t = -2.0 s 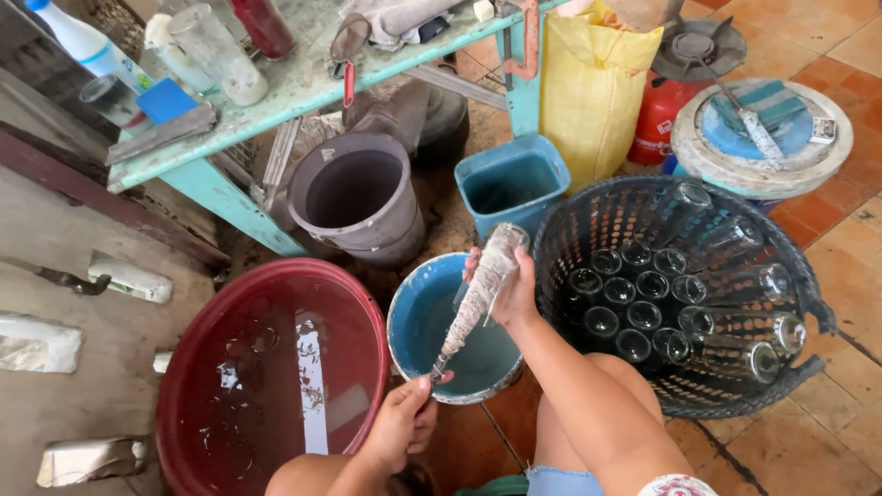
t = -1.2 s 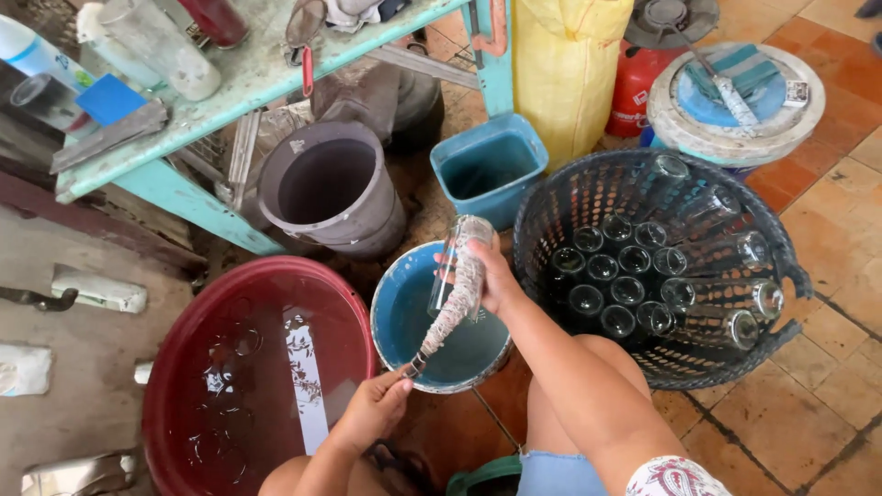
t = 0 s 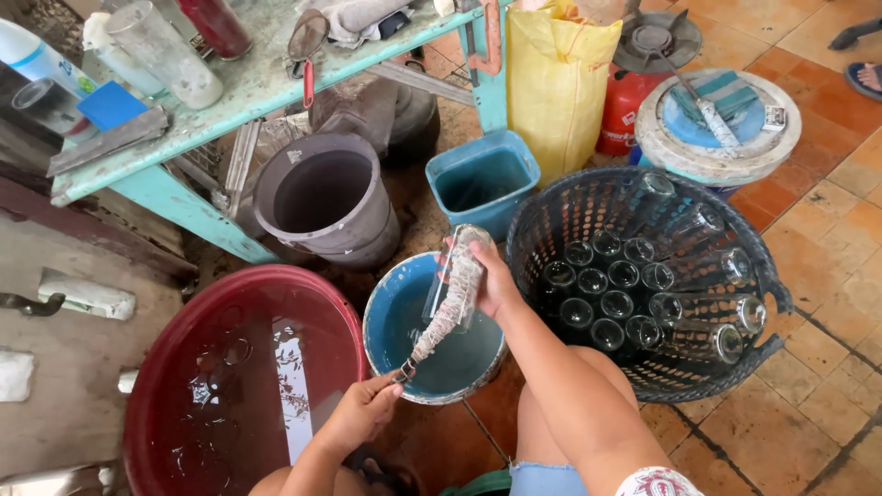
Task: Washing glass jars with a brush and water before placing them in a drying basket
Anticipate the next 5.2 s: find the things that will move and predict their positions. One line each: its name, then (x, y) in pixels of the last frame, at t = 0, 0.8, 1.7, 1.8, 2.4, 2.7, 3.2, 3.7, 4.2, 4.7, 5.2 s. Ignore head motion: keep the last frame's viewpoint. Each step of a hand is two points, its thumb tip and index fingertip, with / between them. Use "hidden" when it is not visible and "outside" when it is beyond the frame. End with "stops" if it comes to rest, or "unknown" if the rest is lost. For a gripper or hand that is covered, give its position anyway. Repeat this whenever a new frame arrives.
cloth-wrapped bottle brush: (440, 328) (434, 325) (407, 330) (406, 329) (428, 353) (391, 359) (383, 345) (454, 317) (439, 317) (431, 318) (441, 328)
clear glass jar: (459, 276) (461, 280) (458, 274) (460, 272) (468, 251) (479, 259) (475, 263) (470, 270) (464, 269) (454, 273) (465, 279)
left hand: (399, 385)/(412, 373) (395, 379)/(395, 360) (357, 382)/(366, 368) (350, 379)/(367, 379) (401, 384)/(411, 372) (341, 426)/(352, 401) (322, 414)/(335, 388) (417, 377)/(423, 350) (394, 379)/(404, 353) (389, 382)/(394, 354) (422, 393)/(411, 361)
right hand: (470, 244)/(463, 235) (456, 250)/(473, 240) (463, 246)/(480, 242) (463, 245)/(483, 241) (444, 263)/(482, 229) (501, 231)/(517, 245) (500, 233)/(506, 253) (477, 241)/(458, 253) (490, 236)/(458, 234) (482, 230)/(469, 225) (473, 244)/(493, 236)

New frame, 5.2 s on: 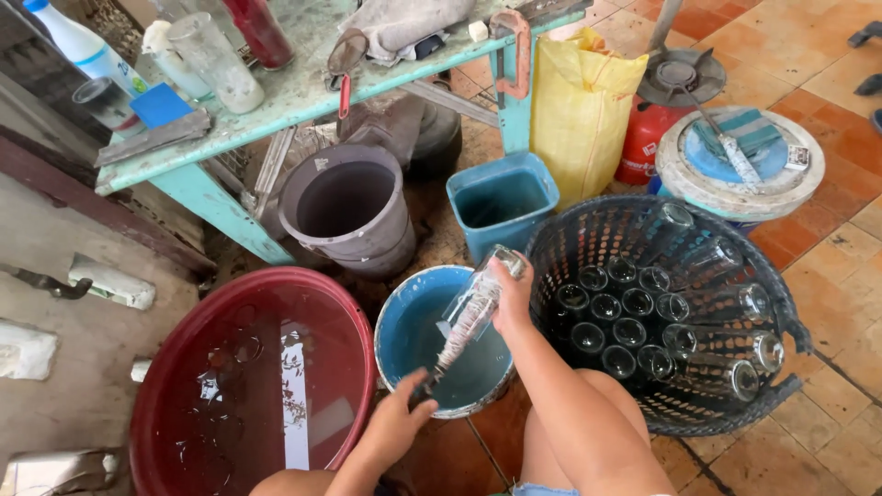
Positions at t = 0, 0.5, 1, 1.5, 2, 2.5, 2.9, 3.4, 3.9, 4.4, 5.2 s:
cloth-wrapped bottle brush: (456, 340) (465, 328) (482, 339) (467, 339) (446, 333) (367, 338) (387, 323) (379, 313) (344, 319) (358, 322) (403, 356)
clear glass jar: (482, 293) (493, 281) (501, 279) (484, 283) (493, 285) (501, 285) (468, 336) (454, 326) (428, 290) (457, 291) (473, 300)
left hand: (433, 403)/(424, 370) (429, 404)/(433, 365) (455, 408)/(476, 387) (443, 410)/(453, 394) (388, 393)/(405, 358) (334, 393)/(340, 366) (354, 379)/(359, 354) (344, 371)/(350, 348) (317, 383)/(320, 357) (322, 399)/(325, 371) (342, 418)/(353, 390)
right hand: (494, 260)/(513, 254) (522, 249)/(488, 251) (540, 246)/(492, 245) (521, 249)/(482, 256) (516, 250)/(501, 259) (477, 286)/(524, 273) (508, 320)/(500, 319) (437, 305)/(472, 303) (409, 311)/(431, 258) (434, 312)/(458, 262) (457, 313)/(474, 277)

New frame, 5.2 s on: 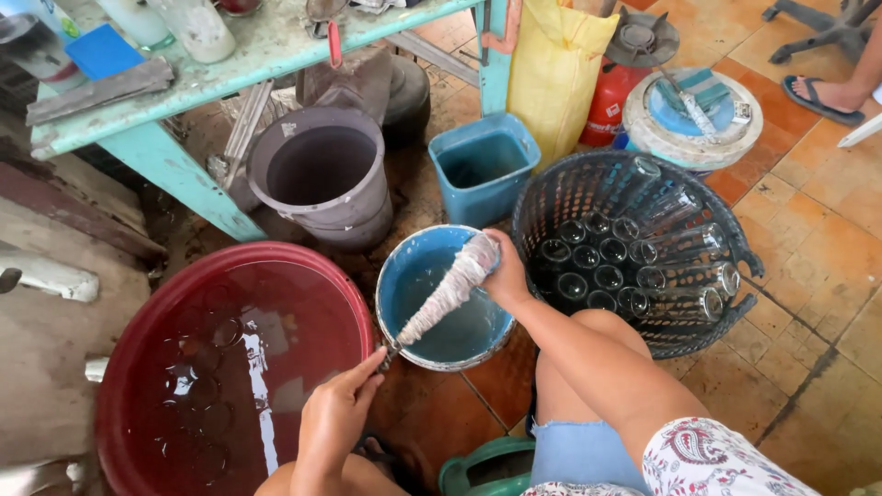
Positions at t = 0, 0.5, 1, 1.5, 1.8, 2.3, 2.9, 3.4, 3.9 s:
cloth-wrapped bottle brush: (430, 313) (383, 300) (417, 307) (382, 299) (386, 300) (389, 282) (390, 292) (435, 331) (451, 316)
clear glass jar: (482, 256) (475, 257) (473, 253) (471, 257) (465, 263) (451, 306) (463, 247) (475, 268) (479, 261)
left hand: (377, 380)/(383, 353) (345, 370)/(348, 345) (370, 379)/(376, 350) (345, 370)/(349, 344) (350, 362)/(355, 339) (360, 340)/(363, 321) (366, 377)/(361, 352) (396, 433)/(399, 395) (405, 422)/(420, 379)
right hand: (468, 271)/(482, 233) (460, 272)/(481, 230) (459, 272)/(476, 230) (452, 274)/(474, 230) (447, 281)/(469, 238) (460, 271)/(474, 298) (449, 270)/(465, 224) (465, 289)/(471, 244) (467, 283)/(480, 235)

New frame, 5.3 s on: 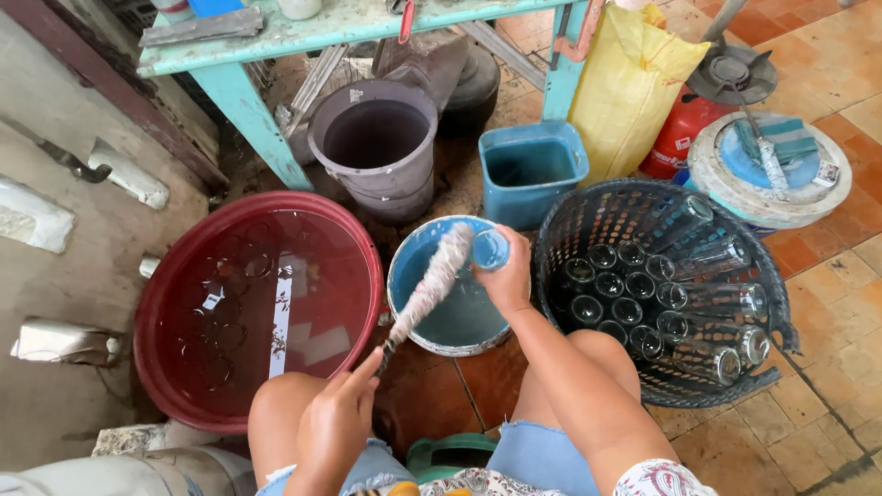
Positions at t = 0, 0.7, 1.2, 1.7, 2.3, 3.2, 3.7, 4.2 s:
cloth-wrapped bottle brush: (420, 300) (391, 294) (414, 322) (468, 300) (481, 285) hidden hidden (463, 277)
clear glass jar: (488, 251) (498, 253) (507, 250) (501, 254) (512, 244) (507, 254) (517, 256) (502, 244)
left hand: (370, 385)/(378, 351) (349, 375)/(348, 348) (346, 404)/(353, 377) (411, 362)/(414, 331) (435, 335)/(441, 322) unknown
right hand: (474, 265)/(498, 227) (495, 243)/(531, 221) (544, 229)/(539, 235) (541, 225)/(512, 228) (544, 221)/(516, 212) (529, 215)/(530, 228) (556, 222)/(513, 216) (526, 222)/(538, 209)

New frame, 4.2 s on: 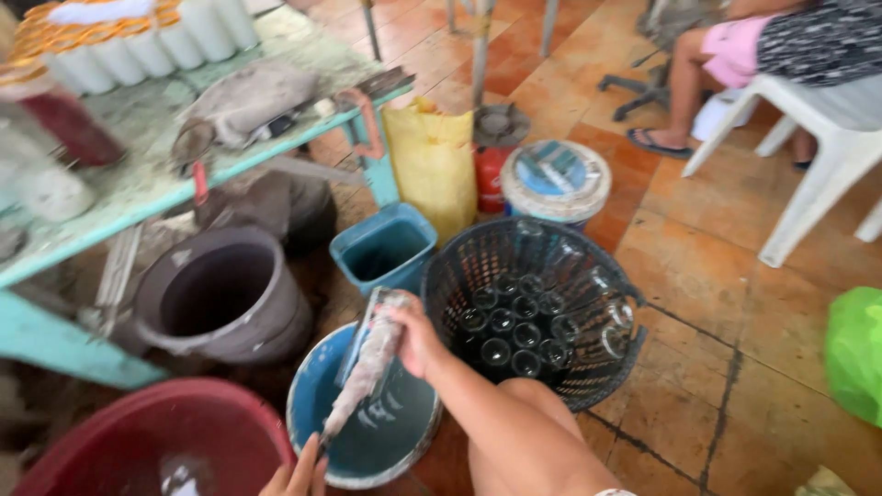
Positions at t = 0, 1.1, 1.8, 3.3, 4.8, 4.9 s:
cloth-wrapped bottle brush: (351, 393) (357, 388) (374, 394) hidden (276, 414) (275, 413)
left hand: (318, 455)/(314, 437) (331, 462)/(320, 440) (356, 473)/(356, 453) unknown
right hand: (387, 312)/(394, 294) (389, 302)/(390, 288) (390, 304)/(387, 281) (404, 298)/(378, 294) (353, 366)/(371, 316) (352, 368)/(373, 319)

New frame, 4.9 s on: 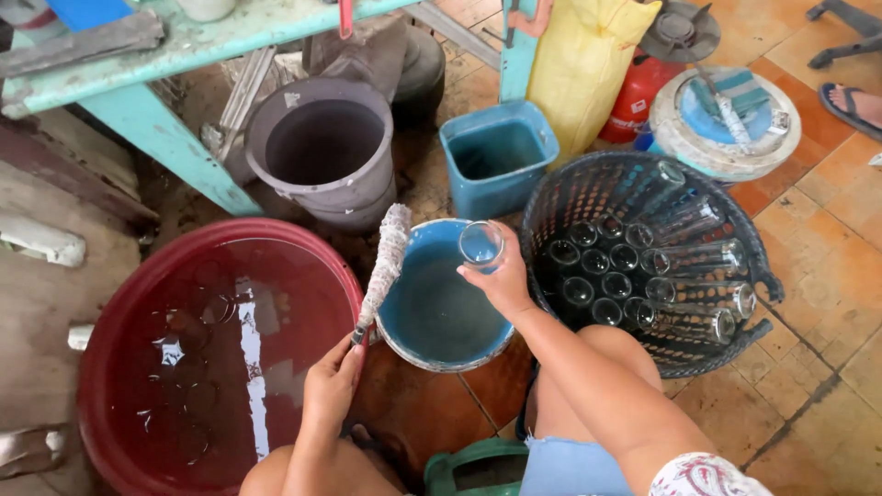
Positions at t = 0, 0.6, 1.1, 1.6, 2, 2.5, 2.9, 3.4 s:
cloth-wrapped bottle brush: (378, 287) (388, 278) (380, 287) (409, 336) (418, 312) (438, 326) (440, 337) (417, 353)
clear glass jar: (480, 245) (453, 300) (469, 262) (482, 274) (478, 281) (484, 271) (489, 272) (509, 252)
left hand: (358, 349)/(362, 334) (367, 337)/(364, 323) (357, 356)/(358, 338) (380, 443)/(374, 404) (395, 397)/(388, 363) (391, 426)/(393, 387) (382, 435)/(387, 391) (408, 432)/(400, 408)
right hand: (460, 269)/(492, 226) (459, 272)/(459, 301) (452, 282)/(475, 244) (471, 294)/(487, 251) (468, 302)/(483, 257) (470, 292)/(490, 245) (476, 290)/(497, 245) (529, 236)/(532, 221)

